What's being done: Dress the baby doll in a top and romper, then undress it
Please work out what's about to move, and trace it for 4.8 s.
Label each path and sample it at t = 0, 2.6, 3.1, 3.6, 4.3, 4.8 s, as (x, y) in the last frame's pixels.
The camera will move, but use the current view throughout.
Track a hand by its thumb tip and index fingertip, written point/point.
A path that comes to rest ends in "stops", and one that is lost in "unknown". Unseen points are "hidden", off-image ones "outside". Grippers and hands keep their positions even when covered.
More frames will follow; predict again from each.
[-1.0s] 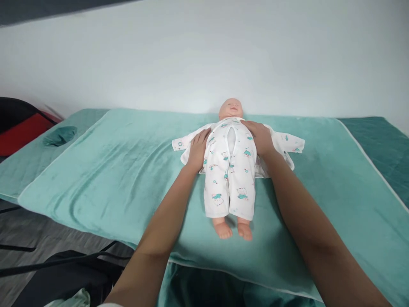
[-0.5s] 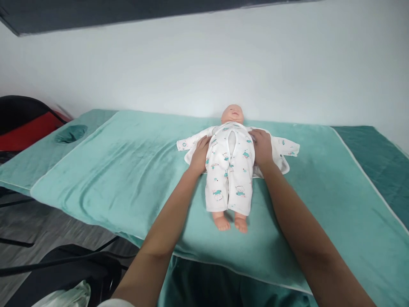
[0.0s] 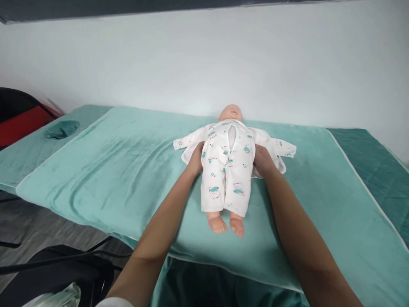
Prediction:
left hand: (215, 153)/(213, 143) (214, 146)/(218, 148) (209, 144)/(215, 147) (211, 144)/(214, 148) (208, 142)/(213, 141) (204, 142)/(207, 137)
right hand: (245, 146)/(247, 153) (244, 146)/(245, 148) (245, 147)/(247, 149) (248, 145)/(245, 144) (250, 142)/(248, 140) (248, 141)/(244, 135)

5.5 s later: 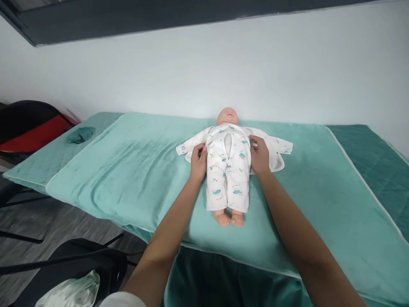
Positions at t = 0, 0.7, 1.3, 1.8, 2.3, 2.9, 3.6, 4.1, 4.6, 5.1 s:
white printed baby romper: (228, 169) (226, 181) (221, 187) (225, 179) (224, 187) (225, 182) (229, 175) (222, 172) (225, 174) (223, 178)
left hand: (206, 148)/(207, 148) (203, 165)/(206, 159) (199, 167)/(204, 162) (209, 167)/(212, 162) (216, 168)/(216, 157) unknown
right hand: (250, 147)/(248, 138) (231, 213)/(225, 211) (217, 229)/(217, 234) (245, 215)/(241, 209) (243, 232)/(240, 233) (224, 230)/(221, 232) (248, 176)/(243, 168) (237, 175)/(235, 173) (234, 178)/(234, 172) (241, 184)/(240, 188)

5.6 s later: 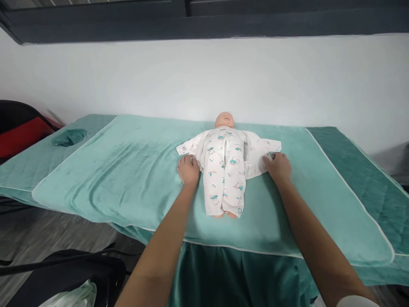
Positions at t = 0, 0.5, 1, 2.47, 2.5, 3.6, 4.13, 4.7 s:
left hand: (193, 160)/(194, 157) (192, 158)/(190, 155) (193, 157)/(189, 157) (216, 125)/(218, 128) (217, 124)/(219, 126) (224, 123)/(225, 123) (224, 123)/(226, 126) (225, 125)/(224, 127)
right hand: (266, 158)/(271, 156) (224, 170)/(220, 167) (229, 160)/(236, 166) (234, 129)/(229, 129) (233, 129)/(229, 129) (228, 127)/(225, 126) stops

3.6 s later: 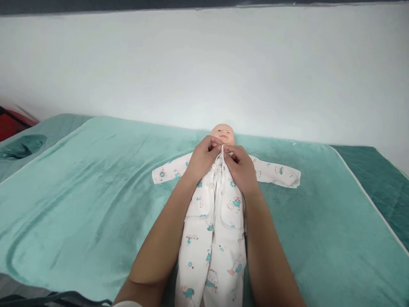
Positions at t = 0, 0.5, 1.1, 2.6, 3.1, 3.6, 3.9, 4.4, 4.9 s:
left hand: (220, 147)/(222, 146) (220, 145)/(224, 150) (221, 149)/(220, 151) (220, 151)/(225, 151) (221, 151)/(223, 152) (219, 149)/(223, 151) (217, 149)/(223, 150) (211, 166)/(217, 163) (214, 171)/(215, 171)
right hand: (227, 154)/(222, 150) (226, 154)/(221, 149) (224, 155)/(222, 151) (226, 156)/(224, 153) (229, 157)/(222, 158) (230, 157)/(221, 155) (229, 156)/(223, 153) (222, 168)/(223, 161) (218, 173)/(230, 184)

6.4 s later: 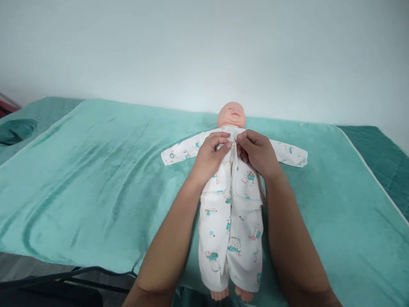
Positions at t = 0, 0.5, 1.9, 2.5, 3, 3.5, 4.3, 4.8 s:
left hand: (230, 144)/(231, 147) (231, 144)/(231, 149) (226, 150)/(229, 142) (227, 145)/(229, 151) (230, 169)/(227, 170) (230, 168)/(228, 170) (233, 164)/(230, 167) (233, 164)/(229, 167)
right hand: (236, 136)/(239, 147) (235, 136)/(239, 150) (235, 134)/(234, 145) (230, 160)/(243, 165) (236, 175)/(238, 179) (234, 172)/(238, 170) (236, 163)/(244, 175) (231, 158)/(236, 173)

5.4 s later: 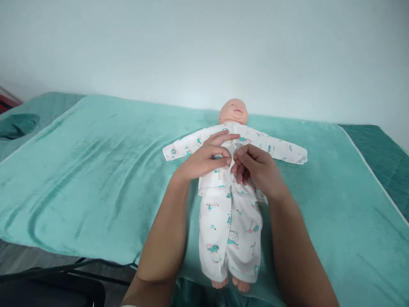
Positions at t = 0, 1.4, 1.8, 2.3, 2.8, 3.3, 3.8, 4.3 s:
left hand: (231, 160)/(229, 169) (228, 164)/(227, 171) (233, 167)/(228, 172) (231, 144)/(237, 138) (236, 139)/(243, 127) (235, 138)/(238, 126) stops
right hand: (236, 150)/(237, 160) (233, 161)/(230, 160) (232, 159)/(230, 161) (251, 145)/(249, 145) (240, 146)/(236, 132) (236, 136)/(233, 127) (237, 136)/(233, 128) (241, 135)/(237, 129)

